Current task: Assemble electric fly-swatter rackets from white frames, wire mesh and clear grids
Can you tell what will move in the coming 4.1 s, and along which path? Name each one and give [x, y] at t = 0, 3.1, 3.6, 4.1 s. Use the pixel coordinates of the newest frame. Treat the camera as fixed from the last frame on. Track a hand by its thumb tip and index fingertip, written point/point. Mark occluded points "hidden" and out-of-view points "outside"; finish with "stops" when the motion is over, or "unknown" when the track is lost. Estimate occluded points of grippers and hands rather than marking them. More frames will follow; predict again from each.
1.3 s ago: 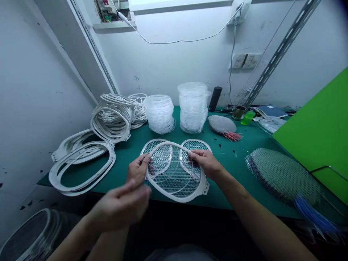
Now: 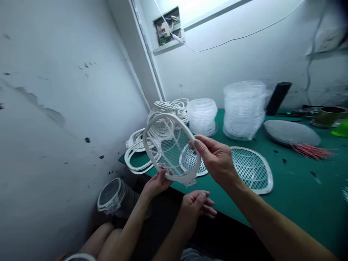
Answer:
assembled white racket head: [171, 147] hidden [162, 152] [218, 158]
right hand: [194, 142]/[190, 137] [236, 188]/[235, 180] [237, 183]/[235, 173] [245, 172]/[237, 171]

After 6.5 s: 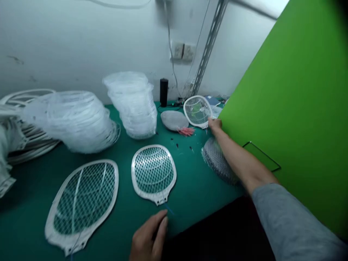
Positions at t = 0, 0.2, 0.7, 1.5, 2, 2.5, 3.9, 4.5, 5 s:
fine wire mesh with red lead: hidden hidden hidden hidden hidden [174, 121] [179, 104] [154, 180] [151, 177]
left hand: [167, 228]/[169, 215] [166, 227]/[170, 216] [153, 221]/[153, 204] [151, 222]/[152, 207] [150, 221]/[151, 207] [151, 218]/[152, 205] [151, 218]/[152, 204] [133, 187]/[132, 181] [133, 186]/[126, 177]
right hand: [209, 118]/[210, 120] [190, 137]/[190, 134] [167, 180]/[166, 167] [156, 162]/[154, 155] [149, 159]/[147, 153] [182, 132]/[181, 134] [192, 101]/[193, 104] [174, 215]/[170, 217] [165, 168]/[167, 158]

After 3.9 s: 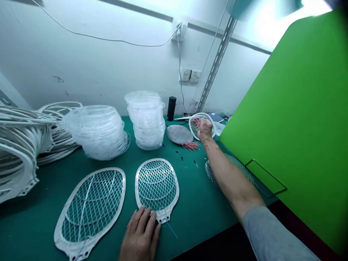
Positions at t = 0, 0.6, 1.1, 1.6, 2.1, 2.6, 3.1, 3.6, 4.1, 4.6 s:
fine wire mesh with red lead: [186, 119] [162, 187] [158, 185] stops
left hand: [155, 228]/[157, 213] [142, 193]/[141, 187] [142, 193]/[135, 183] [143, 192]/[137, 182] [144, 194]/[144, 186] [146, 196]/[145, 188] [150, 204]/[149, 190] [149, 208]/[148, 193] [150, 205]/[147, 193] [149, 201]/[150, 190]
right hand: [198, 116]/[199, 119] [180, 223]/[176, 225] [172, 177]/[173, 168] [168, 177]/[170, 169] [169, 178]/[171, 172] [169, 178]/[171, 173] [169, 177]/[172, 175] [170, 177]/[173, 176] [169, 177]/[173, 173] [169, 176]/[172, 170]

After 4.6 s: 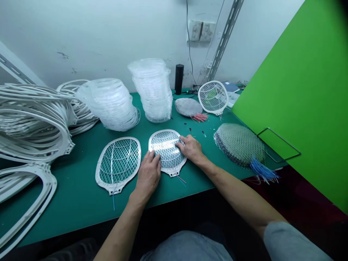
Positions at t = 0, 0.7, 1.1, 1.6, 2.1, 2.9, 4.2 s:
left hand: [160, 160]/[160, 153] [162, 158]/[160, 149] [170, 161]/[173, 159] [170, 162]/[172, 158] [170, 166]/[172, 158] [169, 165]/[172, 159] [162, 165]/[163, 155]
right hand: [176, 143]/[179, 139] [172, 144]/[178, 137] [174, 143]/[178, 136] [176, 172]/[178, 175] [172, 174]/[172, 179] [174, 180]/[170, 179] [175, 156]/[174, 147]

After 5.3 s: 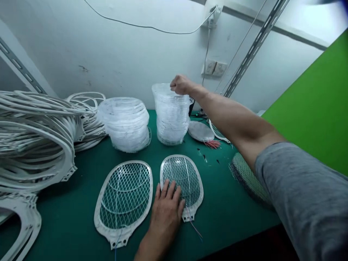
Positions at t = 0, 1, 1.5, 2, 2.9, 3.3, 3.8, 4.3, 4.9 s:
white racket frame half with grid and blue wire: [125, 199] [125, 207] [102, 252] [160, 199] [180, 182] stops
left hand: [183, 200]/[182, 186] [155, 232]/[145, 211] outside [126, 229]/[136, 215] [164, 169]/[162, 167] stops

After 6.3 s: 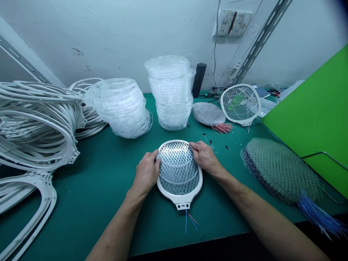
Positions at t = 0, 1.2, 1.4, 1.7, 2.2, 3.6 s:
left hand: [159, 158]/[159, 151] [166, 156]/[162, 154] [171, 151]/[167, 144] [173, 152]/[171, 142] [174, 152]/[171, 143] [183, 172]/[174, 157]
right hand: [192, 147]/[188, 147] [192, 148]/[187, 147] [192, 148]/[187, 148] [193, 148]/[187, 147] [180, 149]/[178, 141] [181, 151]/[182, 141]

